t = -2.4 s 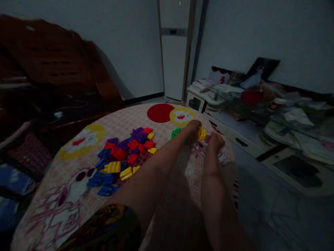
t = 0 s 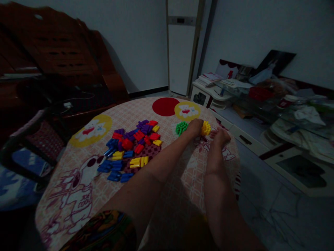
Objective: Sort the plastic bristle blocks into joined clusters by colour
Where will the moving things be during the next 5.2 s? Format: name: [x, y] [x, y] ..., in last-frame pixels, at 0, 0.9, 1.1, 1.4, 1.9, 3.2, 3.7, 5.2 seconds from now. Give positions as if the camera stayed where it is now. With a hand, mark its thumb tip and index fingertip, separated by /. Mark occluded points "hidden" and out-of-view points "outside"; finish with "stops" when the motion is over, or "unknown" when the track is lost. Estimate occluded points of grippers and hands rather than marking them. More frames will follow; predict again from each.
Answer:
yellow bristle block: [117, 155] [120, 156] [121, 157] [120, 149] [187, 116] hidden hidden hidden
left hand: [200, 129]/[201, 126] [120, 151]/[116, 151] [121, 152]/[117, 150] [119, 147]/[120, 143] [191, 118]/[194, 117] unknown
right hand: [217, 129]/[216, 129] [217, 130]/[216, 129] [217, 130]/[215, 130] [217, 129]/[216, 129] [217, 130]/[216, 129] [217, 129]/[216, 129] [217, 130]/[216, 129] [205, 123]/[204, 122]

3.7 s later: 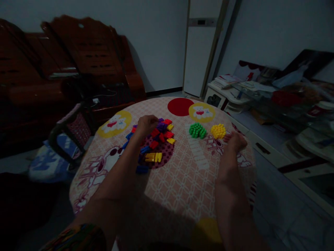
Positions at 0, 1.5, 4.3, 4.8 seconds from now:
left hand: [158, 124]/[161, 123] [219, 130]/[220, 125] [188, 129]/[190, 127] [155, 121]/[156, 119]
right hand: [232, 133]/[231, 133] [220, 125]/[219, 125] [231, 128]/[226, 129] [233, 131]/[231, 131]

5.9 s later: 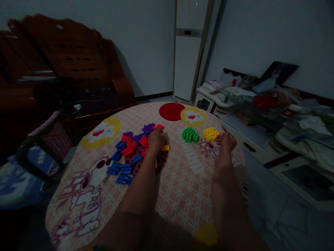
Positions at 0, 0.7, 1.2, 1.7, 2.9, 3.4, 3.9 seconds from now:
yellow bristle block: [165, 148] [165, 148] [165, 148] [168, 147] [206, 134] stops
left hand: [163, 136]/[163, 131] [206, 136]/[207, 132] [197, 140]/[200, 131] [165, 148]/[169, 145] [199, 135]/[205, 125] stops

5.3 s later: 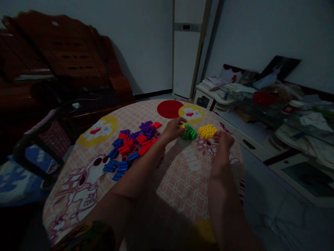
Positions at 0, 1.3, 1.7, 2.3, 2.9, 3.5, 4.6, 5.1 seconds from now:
yellow bristle block: [182, 126] [202, 129] hidden hidden hidden hidden hidden hidden
red bristle block: [147, 146] [147, 146] [147, 146] [147, 146] [155, 145] [164, 144] [221, 147] [220, 145]
left hand: [185, 130]/[186, 123] [203, 122]/[203, 124] [190, 126]/[193, 124] [175, 159]/[180, 157] [158, 145]/[162, 139] [168, 145]/[170, 141] [178, 156]/[179, 154] [148, 138]/[152, 134]

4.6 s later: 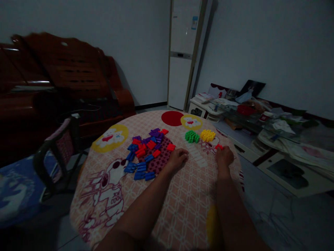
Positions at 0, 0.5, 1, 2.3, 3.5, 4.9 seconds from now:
red bristle block: [140, 152] [140, 152] hidden [213, 145] [216, 148] [216, 148]
red bristle block: [164, 132] [164, 132] [164, 132] [164, 132] [164, 132] [191, 149]
left hand: [187, 156]/[187, 154] [162, 142]/[164, 138] unknown
right hand: [219, 148]/[221, 149] [218, 150]/[221, 149] [220, 148]/[223, 147] [213, 145]/[213, 146] [203, 146]/[202, 149] [188, 152]/[187, 151]

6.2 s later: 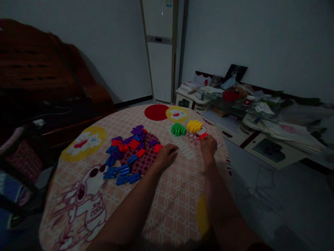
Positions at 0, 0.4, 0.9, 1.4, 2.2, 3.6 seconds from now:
red bristle block: [116, 143] [116, 143] [117, 142] [118, 142] [115, 145] [175, 150]
left hand: [176, 153]/[179, 149] [176, 154]/[179, 150] [133, 140]/[134, 136] [124, 150]/[122, 146] [116, 149]/[115, 147] [175, 149]/[173, 148]
right hand: [203, 139]/[203, 139] [201, 137]/[203, 136] [188, 140]/[187, 142] [187, 141]/[185, 143] [186, 141]/[186, 143] [176, 150]/[173, 145]

